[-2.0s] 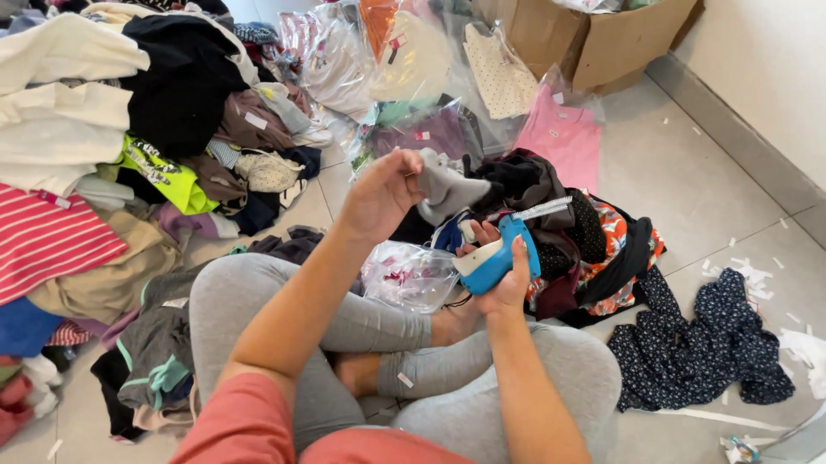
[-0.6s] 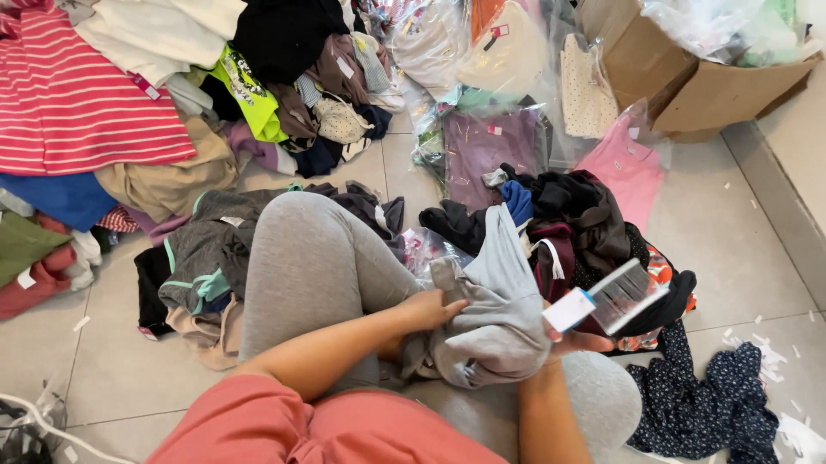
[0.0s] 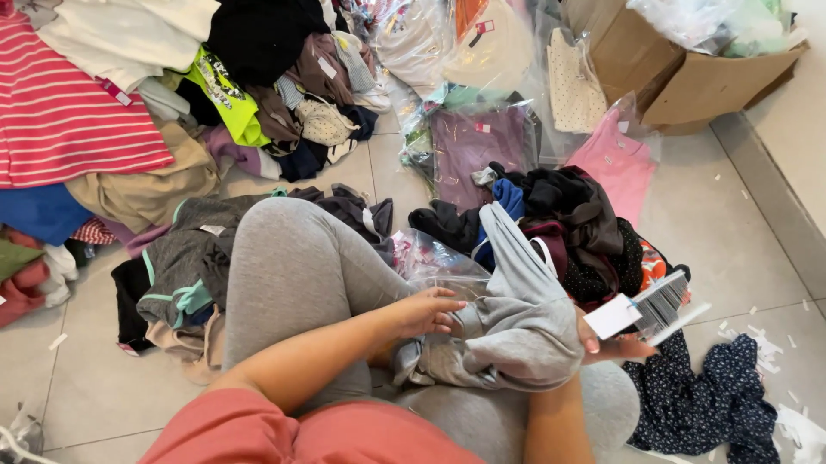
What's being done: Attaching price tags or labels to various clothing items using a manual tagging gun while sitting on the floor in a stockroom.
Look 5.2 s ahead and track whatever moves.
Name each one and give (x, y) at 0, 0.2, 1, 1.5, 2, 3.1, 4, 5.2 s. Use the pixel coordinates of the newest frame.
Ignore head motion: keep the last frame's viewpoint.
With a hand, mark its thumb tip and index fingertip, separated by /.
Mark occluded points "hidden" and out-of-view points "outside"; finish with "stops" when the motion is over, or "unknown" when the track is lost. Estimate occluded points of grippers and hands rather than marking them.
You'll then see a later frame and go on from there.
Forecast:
blue tagging gun: (632, 317) (587, 314) (547, 292) (492, 293) (465, 290) (478, 281) (481, 297) (529, 283)
light gray garment: (510, 325) (490, 320) (449, 300) (433, 303) (431, 304) (418, 285) (435, 309) (453, 303)
white and pink price tag: (612, 316) (575, 300) hidden hidden (437, 264) hidden (461, 274) hidden
left hand: (466, 305)/(457, 295) (464, 312)/(467, 299) (455, 295)/(485, 275) (432, 262)/(448, 243) (424, 277)/(430, 263) (378, 199)/(390, 203) (443, 307)/(437, 268) (451, 288)/(450, 268)
right hand: (634, 325)/(571, 306) (642, 330)/(582, 306) (579, 296)/(521, 270) (493, 277)/(474, 264) (435, 287)/(446, 292) (449, 286)/(472, 272) (467, 288)/(469, 281) (515, 277)/(504, 268)

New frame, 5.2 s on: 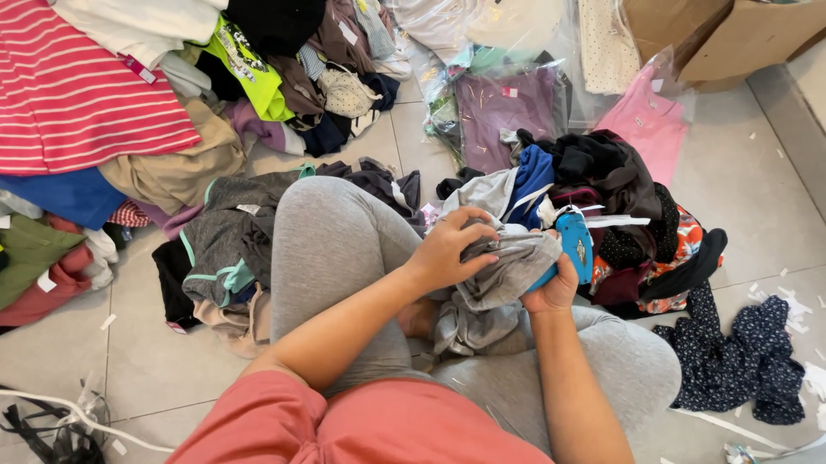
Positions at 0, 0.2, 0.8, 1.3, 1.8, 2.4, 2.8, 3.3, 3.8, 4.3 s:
blue tagging gun: (572, 249) (570, 249) (568, 248) (544, 250) (523, 255) (520, 265) (507, 268) stops
light gray garment: (497, 271) (497, 272) (491, 273) (479, 277) (465, 272) (460, 271) stops
white and pink price tag: hidden hidden (475, 230) hidden hidden hidden (462, 212) stops
left hand: (497, 257)/(496, 237) (493, 251)/(493, 239) (487, 241)/(486, 228) (488, 266)/(489, 239) (478, 232)/(472, 233) (472, 219)/(475, 220) stops
right hand: (558, 244)/(546, 235) (557, 246)/(547, 243) (552, 251)/(548, 246) (523, 258)/(520, 248) (481, 259)/(493, 245) (536, 244)/(499, 256) (520, 247)/(485, 261) stops

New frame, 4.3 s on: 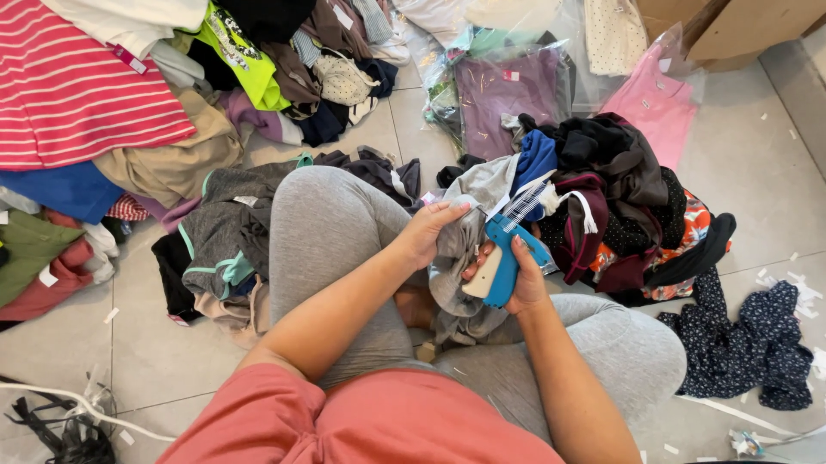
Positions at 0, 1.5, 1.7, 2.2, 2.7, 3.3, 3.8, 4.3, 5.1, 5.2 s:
white and pink price tag: (465, 202) hidden hidden hidden hidden hidden hidden hidden (482, 224) (481, 223)
left hand: (470, 206)/(473, 208) (478, 236)/(485, 260) (480, 229)/(487, 258) (480, 231)/(480, 262) (489, 226)/(494, 212) (486, 227)/(488, 219) (487, 232)/(487, 226) (488, 235)/(487, 229) (482, 225)/(481, 219) (482, 221)/(480, 219)
right hand: (518, 238)/(483, 252) (513, 244)/(480, 260) (515, 244)/(481, 261) (507, 245)/(476, 268) (514, 245)/(479, 260) (503, 244)/(475, 258) (506, 248)/(479, 264) (507, 250)/(485, 271) (498, 244)/(482, 268) (498, 243)/(482, 267)

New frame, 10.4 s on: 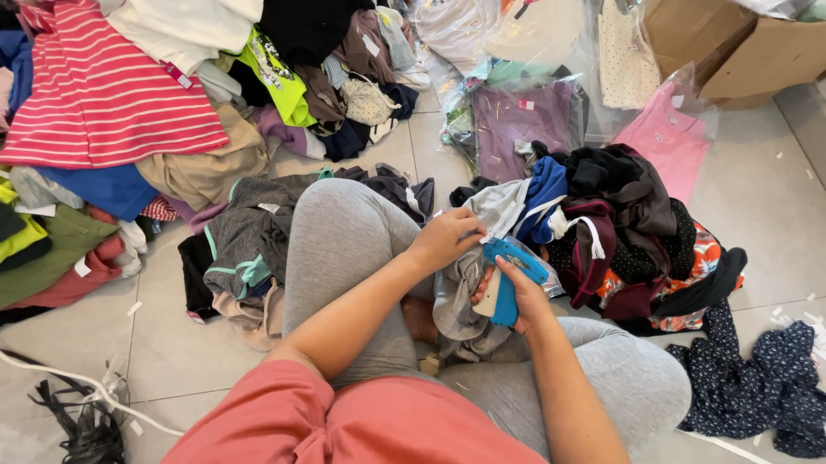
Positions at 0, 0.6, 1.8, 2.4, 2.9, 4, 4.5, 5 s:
blue tagging gun: (506, 278) (510, 277) (511, 277) (509, 277) (512, 275) (517, 266) (609, 277) (611, 281)
light gray garment: (461, 286) (466, 289) (469, 294) (468, 291) (468, 273) (468, 278) (529, 275) (189, 152)
white and pink price tag: (485, 238) (490, 235) hidden hidden (474, 210) (507, 271) (598, 314) hidden
left hand: (483, 237)/(480, 234) (485, 235)/(483, 236) (490, 230)/(487, 236) (486, 228)/(483, 230) (457, 198)/(457, 201) (479, 217)/(483, 216) (512, 301)/(519, 290) outside
right hand: (496, 256)/(484, 277) (498, 256)/(487, 278) (501, 255)/(491, 273) (498, 254)/(489, 273) (498, 253)/(489, 272) (485, 260)/(504, 238) (613, 275)/(593, 260) (649, 279)/(614, 266)

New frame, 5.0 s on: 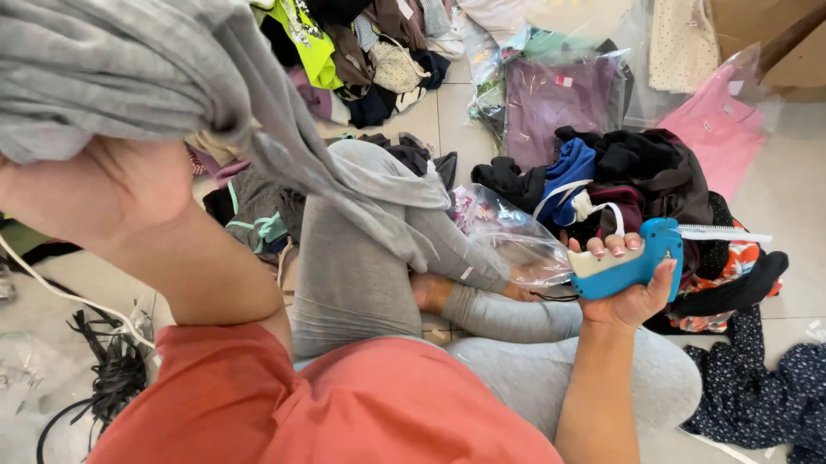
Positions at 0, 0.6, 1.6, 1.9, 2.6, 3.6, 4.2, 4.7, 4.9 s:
blue tagging gun: (629, 263) (613, 258) (594, 250) (596, 254) (600, 251) (598, 253) (591, 259) stops
light gray garment: (206, 90) (377, 227) (291, 202) stops
left hand: outside (371, 270)/(401, 193) (413, 207)/(422, 201) (477, 264)/(480, 266) (470, 267)/(471, 272) (496, 273)/(512, 271) (506, 231)/(503, 223) (502, 232)/(500, 233) (508, 232)/(504, 231)
right hand: (671, 264)/(634, 249) (650, 249)/(612, 240) (615, 234)/(588, 233) (617, 235)/(591, 232) (620, 233)/(594, 232) (616, 236)/(591, 234) (603, 236)/(582, 238) (597, 234)/(579, 237) (594, 234)/(577, 237)

